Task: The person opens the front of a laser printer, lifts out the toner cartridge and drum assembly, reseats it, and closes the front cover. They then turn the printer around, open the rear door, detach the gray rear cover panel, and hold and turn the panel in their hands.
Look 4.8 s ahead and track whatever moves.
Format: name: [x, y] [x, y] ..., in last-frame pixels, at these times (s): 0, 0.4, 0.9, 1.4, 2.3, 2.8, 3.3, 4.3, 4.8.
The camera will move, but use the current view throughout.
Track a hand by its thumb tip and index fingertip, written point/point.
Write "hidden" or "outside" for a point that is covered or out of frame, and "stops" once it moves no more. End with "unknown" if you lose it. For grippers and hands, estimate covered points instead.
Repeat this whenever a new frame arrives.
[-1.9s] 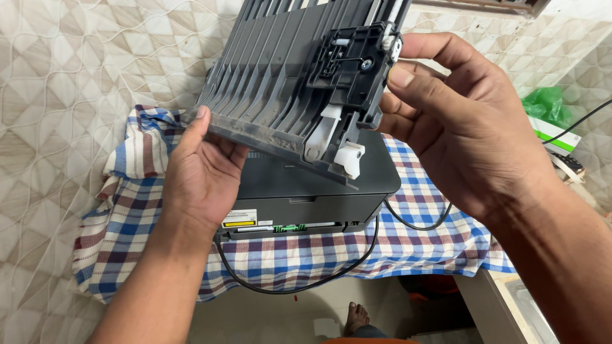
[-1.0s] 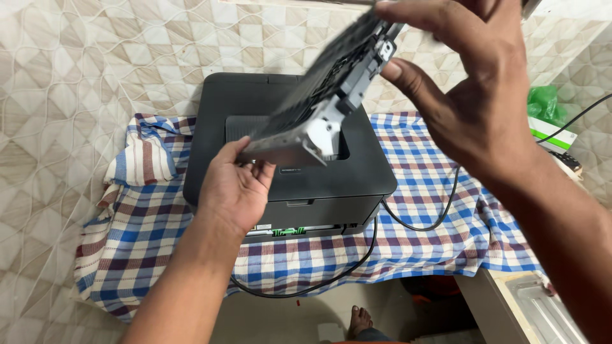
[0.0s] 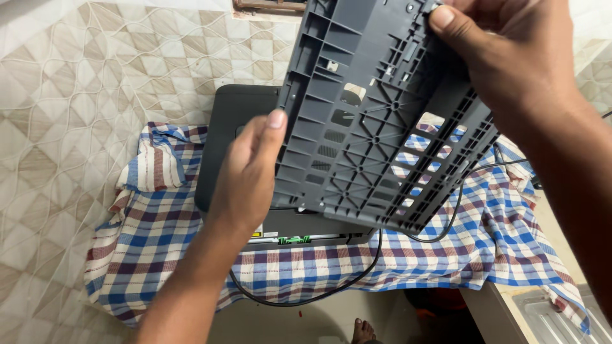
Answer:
gray ribbed plastic printer panel: [378, 119] [371, 135] [375, 141] [380, 146] [379, 148] [346, 126] stops
left hand: [277, 114]/[294, 136] [285, 93]/[286, 129] [286, 110]/[307, 129] [288, 117]/[308, 139] [285, 118]/[310, 140] [235, 117]/[272, 129] [233, 123]/[267, 125] stops
right hand: [434, 12]/[436, 18] [417, 35]/[410, 40] [395, 77]/[411, 50] [397, 82]/[410, 36] [392, 80]/[425, 53] [560, 57]/[510, 58] [450, 112]/[443, 119] [455, 121]/[450, 127] [463, 121]/[449, 127]

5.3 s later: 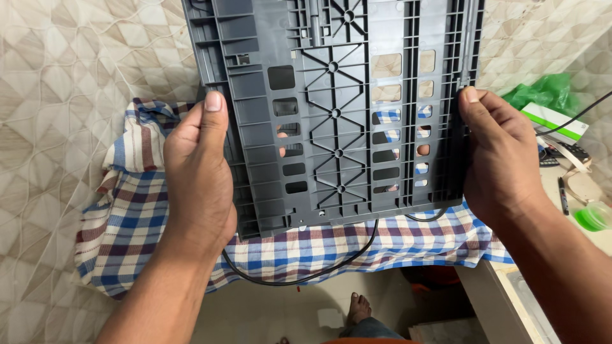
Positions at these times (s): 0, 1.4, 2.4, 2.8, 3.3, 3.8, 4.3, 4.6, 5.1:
gray ribbed plastic printer panel: [338, 103] [334, 110] [339, 117] [343, 124] [360, 146] [361, 151] [362, 154] [352, 170] [335, 198]
left hand: [213, 95]/[254, 103] [215, 103]/[255, 118] [218, 102]/[257, 116] [240, 96]/[274, 114] [270, 111]/[299, 130] [277, 114]/[296, 141] [281, 119]/[303, 137] [278, 146]/[296, 161] [269, 183]/[286, 181]
right hand: [469, 90]/[449, 97] [452, 99]/[441, 108] [456, 114]/[428, 122] [448, 10]/[440, 11] outside outside outside/[341, 14] [319, 32]/[332, 48] [321, 94]/[313, 97]

